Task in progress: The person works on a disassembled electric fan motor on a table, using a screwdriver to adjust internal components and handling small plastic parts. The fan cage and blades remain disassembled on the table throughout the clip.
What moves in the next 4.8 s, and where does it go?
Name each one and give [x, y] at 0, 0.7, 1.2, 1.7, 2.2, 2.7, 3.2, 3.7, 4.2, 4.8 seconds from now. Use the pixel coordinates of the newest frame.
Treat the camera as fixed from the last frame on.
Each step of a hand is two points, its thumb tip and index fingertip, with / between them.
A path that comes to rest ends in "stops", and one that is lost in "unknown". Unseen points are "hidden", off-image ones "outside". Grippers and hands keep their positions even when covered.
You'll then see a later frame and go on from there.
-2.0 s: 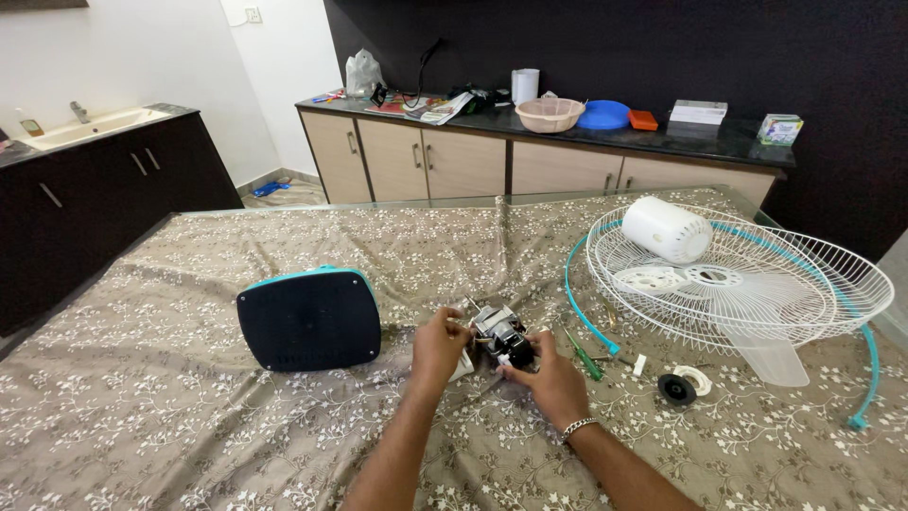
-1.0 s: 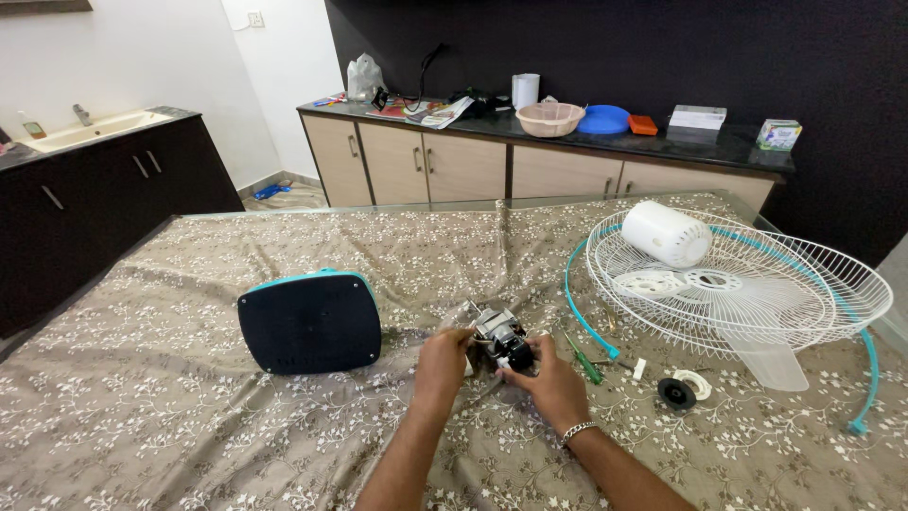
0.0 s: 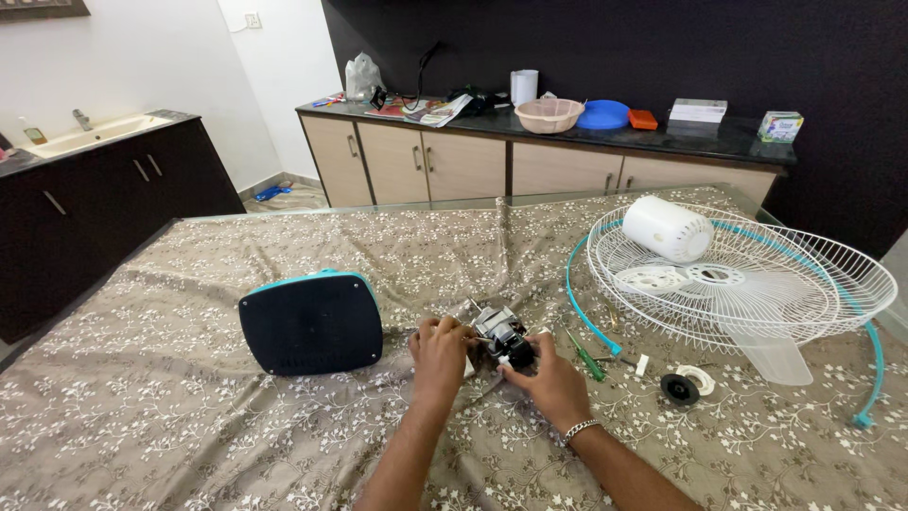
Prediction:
left hand: [469, 340]/[471, 333] [487, 362]/[473, 340] [477, 355]/[468, 340] [483, 362]/[471, 344] [472, 352]/[469, 342] [459, 347]/[455, 347] [470, 368]/[471, 360] [476, 374]/[473, 371] [457, 353]/[446, 334] [450, 354]/[441, 325]
right hand: [503, 370]/[532, 342] [503, 370]/[533, 342] [503, 370]/[532, 341] [504, 371]/[532, 340] [502, 373]/[530, 344] [493, 387]/[514, 334] [496, 386]/[498, 338] [494, 385]/[500, 335] [490, 390]/[500, 338] [504, 367]/[526, 339]

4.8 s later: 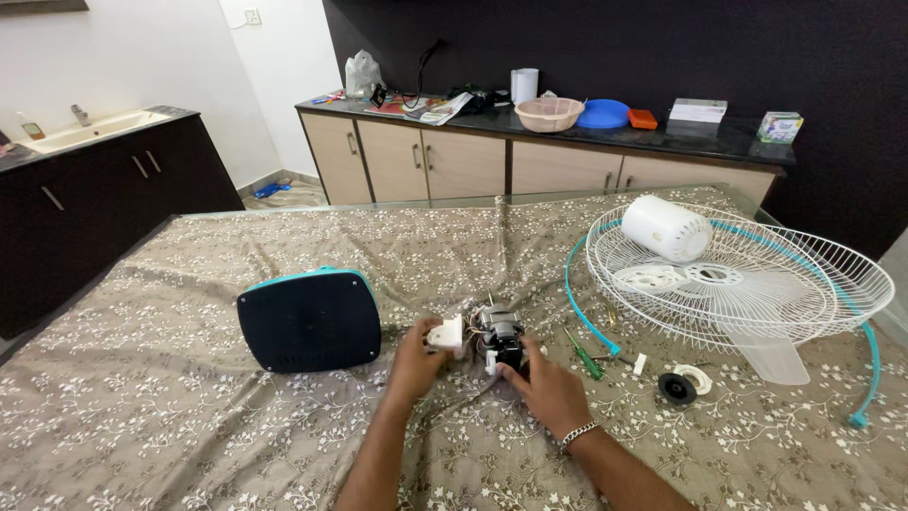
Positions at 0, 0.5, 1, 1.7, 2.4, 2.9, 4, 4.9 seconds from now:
left hand: [449, 354]/[440, 325] [448, 325]/[441, 316] [439, 327]/[449, 325] [445, 330]/[463, 337] [458, 337]/[464, 325] [455, 335]/[466, 332] [504, 389]/[480, 305] [515, 353]/[493, 303]
right hand: [503, 367]/[525, 340] [505, 368]/[525, 339] [509, 370]/[528, 339] [501, 366]/[537, 339] [513, 348]/[540, 339] [534, 337]/[535, 331] [536, 345]/[517, 340] [543, 335]/[555, 320]

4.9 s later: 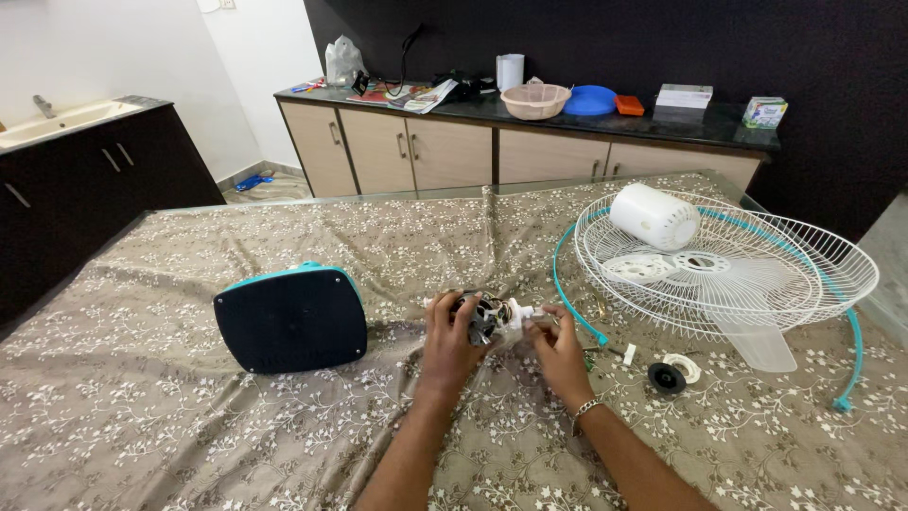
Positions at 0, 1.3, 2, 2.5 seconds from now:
fan motor assembly with wired white plastic bracket: [485, 318] [487, 337] stops
left hand: [501, 344]/[477, 294] [494, 363]/[497, 324] stops
right hand: [528, 324]/[540, 308] [508, 340]/[514, 326] [510, 341]/[513, 326] [515, 334]/[512, 322]

